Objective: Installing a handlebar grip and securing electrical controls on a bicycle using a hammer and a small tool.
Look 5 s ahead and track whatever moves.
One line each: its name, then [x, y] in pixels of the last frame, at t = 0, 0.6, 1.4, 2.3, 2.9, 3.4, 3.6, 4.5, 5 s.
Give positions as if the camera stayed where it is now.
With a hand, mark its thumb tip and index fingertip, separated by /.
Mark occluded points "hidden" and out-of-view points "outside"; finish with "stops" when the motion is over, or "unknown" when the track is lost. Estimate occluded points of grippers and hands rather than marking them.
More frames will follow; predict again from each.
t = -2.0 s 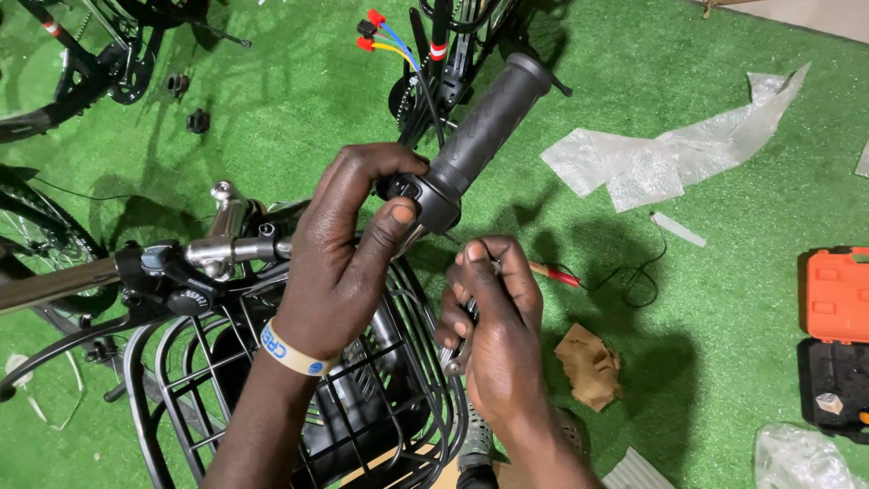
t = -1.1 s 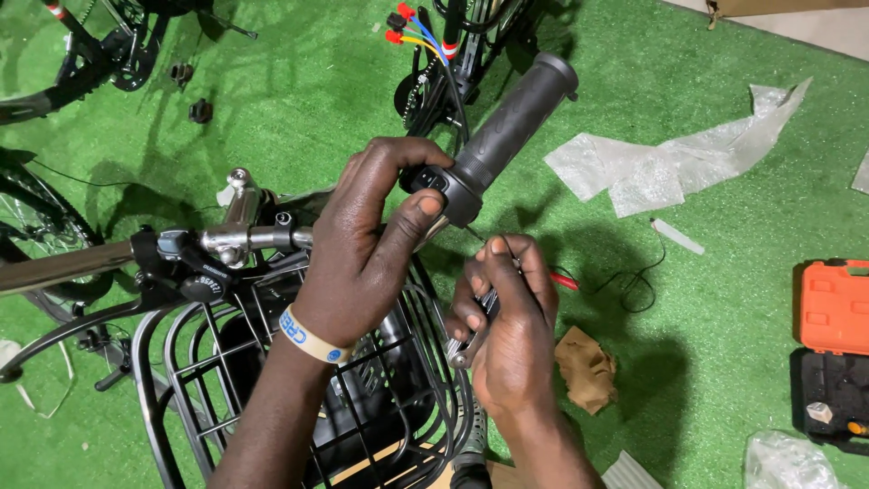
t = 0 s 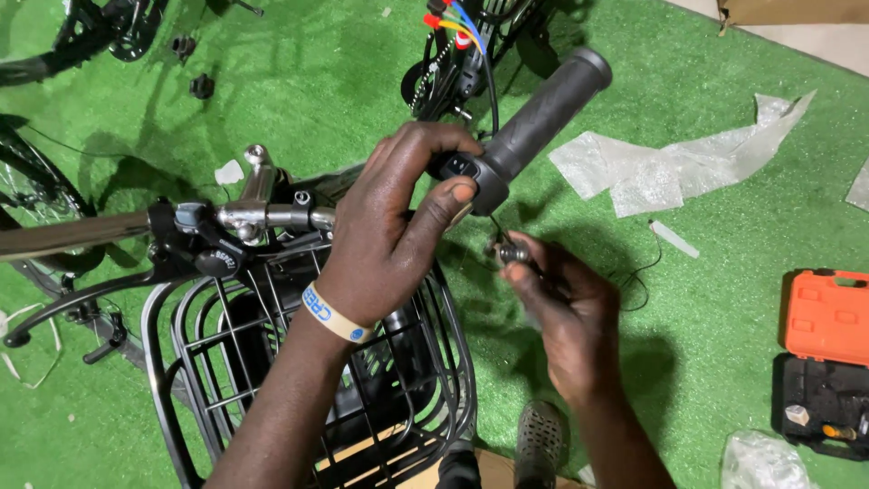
folding hex key set: [523, 261] [535, 255] [542, 284] [541, 274] [527, 265] [549, 267] [543, 278] [538, 265] [535, 270]
right hand: [511, 274]/[516, 241] [535, 265]/[527, 244] [537, 248]/[519, 263] [532, 245]/[553, 279] [520, 276]/[529, 253] [516, 269]/[523, 245] [539, 244]/[504, 249] [532, 241]/[510, 241] [517, 226]/[504, 248]

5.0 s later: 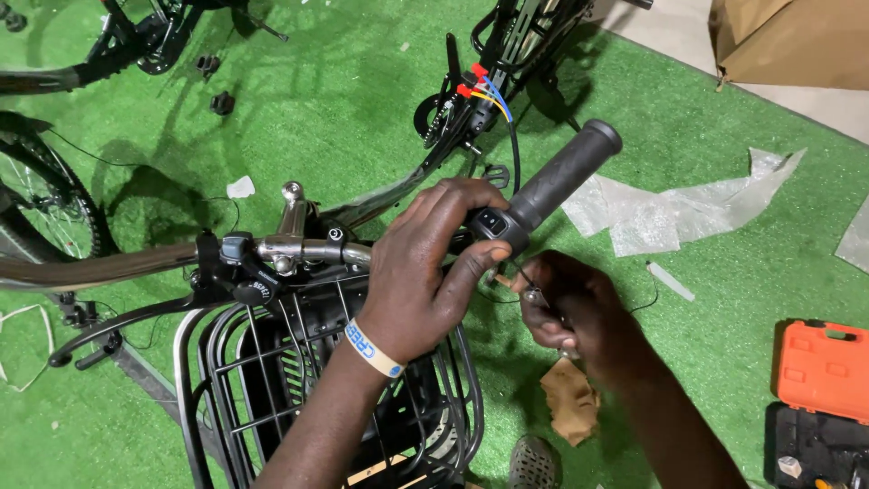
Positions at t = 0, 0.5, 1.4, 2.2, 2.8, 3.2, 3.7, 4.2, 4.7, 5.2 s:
folding hex key set: [549, 315] [538, 328] [519, 350] [565, 479] [587, 483] [601, 485] [538, 333] [516, 325] [507, 328] [499, 337]
black throttle grip with switch and wires: [551, 183] [551, 180] [553, 179] [549, 184] [549, 184] [549, 184] [550, 182] [543, 171] [538, 170] [535, 181]
left hand: [504, 244]/[502, 210] [508, 238]/[499, 205] [517, 233]/[501, 204] [438, 232]/[447, 235] [299, 267]/[345, 229] [341, 263]/[368, 229] [502, 222]/[501, 207] [514, 221]/[513, 207] [516, 226]/[514, 207] [513, 235]/[513, 214]
right hand: [534, 273]/[520, 292] [525, 297]/[516, 276] [533, 270]/[523, 320] [576, 401]/[564, 441] [633, 432]/[627, 446] [613, 421]/[605, 444] [546, 282]/[535, 299] [527, 270]/[511, 288] [520, 267]/[507, 287] [517, 274]/[503, 291]

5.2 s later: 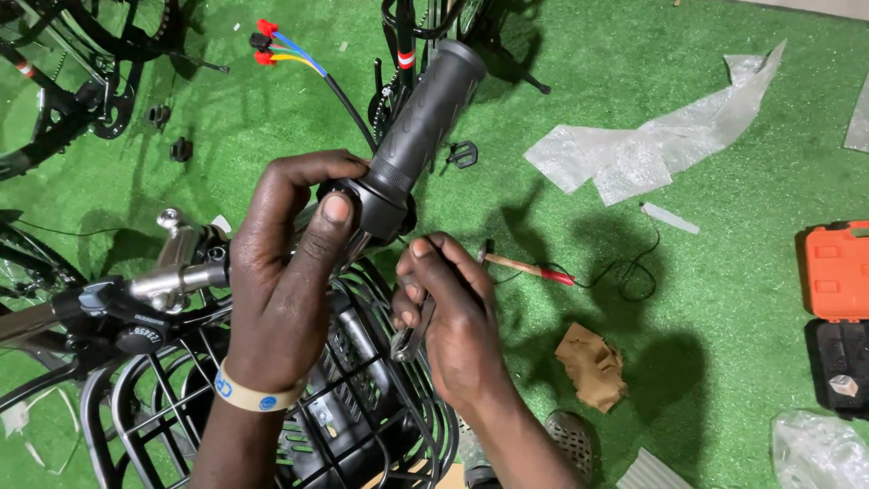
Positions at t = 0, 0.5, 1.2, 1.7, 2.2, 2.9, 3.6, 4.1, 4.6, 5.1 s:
folding hex key set: [411, 326] [407, 346] [410, 367] [424, 340] [409, 316] [392, 341] [403, 335] [412, 345] [399, 346] [396, 356]
left hand: [340, 201]/[356, 177] [327, 203]/[357, 175] [326, 201]/[357, 176] [326, 202]/[358, 175] [323, 201]/[356, 173] [314, 204]/[350, 177] stops
right hand: [417, 248]/[408, 272] [421, 251]/[388, 240] [425, 272]/[389, 234] [426, 250]/[404, 245] [419, 247]/[405, 243] [411, 254]/[400, 249] [412, 244]/[402, 245] [405, 245]/[397, 245] stops

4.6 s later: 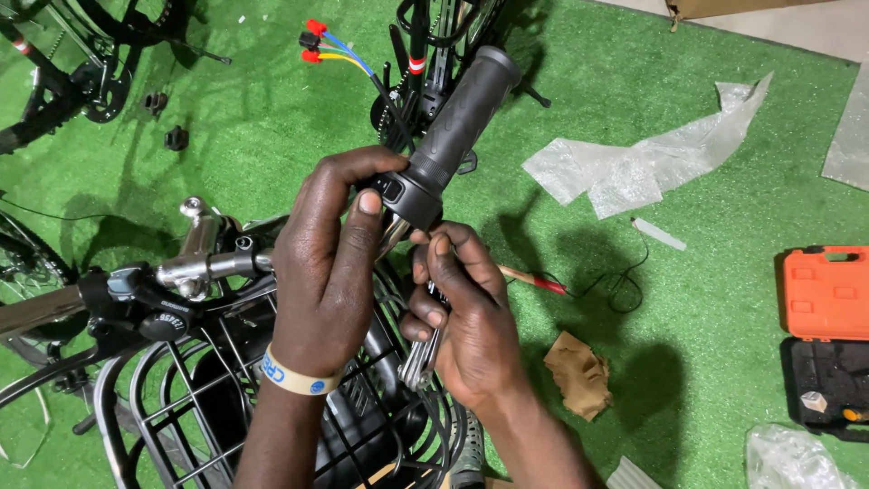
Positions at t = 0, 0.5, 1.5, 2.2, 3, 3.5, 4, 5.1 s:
folding hex key set: [425, 340] [422, 349] [441, 334] [486, 322] [517, 299] [470, 261] [464, 252] hidden
right hand: [438, 243]/[423, 244] [436, 245]/[424, 242] [447, 242]/[436, 234] [443, 239]/[444, 244] [489, 258]/[452, 279] [472, 280]/[465, 242] [468, 266]/[446, 278] [442, 241]/[434, 256]

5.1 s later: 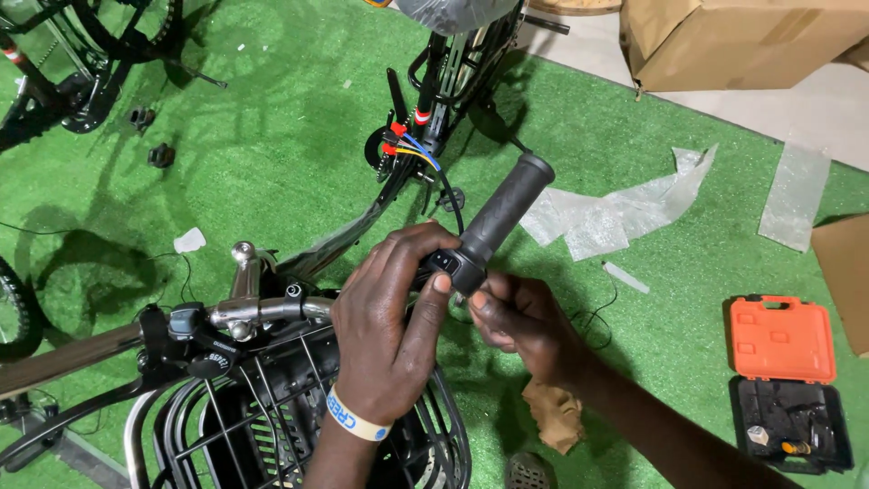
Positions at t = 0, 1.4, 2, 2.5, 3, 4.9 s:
folding hex key set: hidden [573, 390] [499, 358] [421, 461] outside outside
hammer with red-tipped wooden handle: [518, 308] [518, 308] [490, 314] [458, 390] outside outside
black throttle grip with switch and wires: [498, 217] [522, 238] [522, 238] [522, 238] [522, 238] hidden
small paper cup: hidden hidden hidden hidden outside [166, 475]
left hand: [443, 275]/[457, 252] [578, 402]/[556, 385] [508, 360]/[505, 367] unknown
right hand: [478, 302]/[467, 313] [611, 355]/[586, 343] [511, 325]/[514, 317] unknown

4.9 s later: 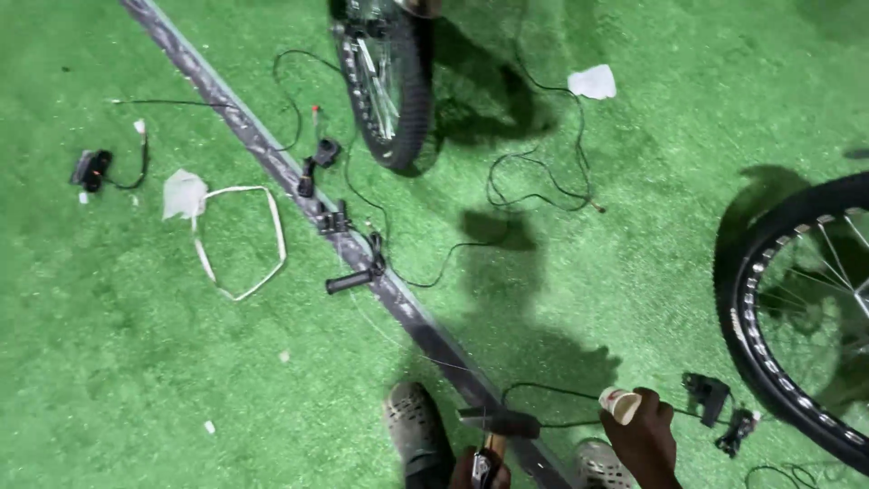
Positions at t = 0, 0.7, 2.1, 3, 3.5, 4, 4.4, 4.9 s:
folding hex key set: [482, 467] [378, 315] hidden hidden hidden hidden hidden hidden
hammer with red-tipped wooden handle: [496, 443] [333, 346] [278, 287] stops
black rubber handlebar grip: [350, 281] [350, 281] [326, 256] [343, 269] [363, 270] [335, 238] [327, 244] [336, 259]
small paper cup: [621, 405] [407, 225] [410, 233] stops
left hand: [468, 446]/[503, 472] [378, 319]/[380, 314] [317, 256]/[334, 253] [333, 265]/[339, 260] [350, 261]/[358, 265] [342, 250]/[348, 240] [325, 240]/[338, 242] [318, 255]/[321, 251]
right hand: [602, 415]/[636, 395] [418, 244]/[424, 210] [343, 276]/[354, 263] [421, 264]/[443, 244] [396, 250]/[404, 249] [344, 229]/[322, 256] [335, 275]/[342, 259] [402, 262]/[436, 245]

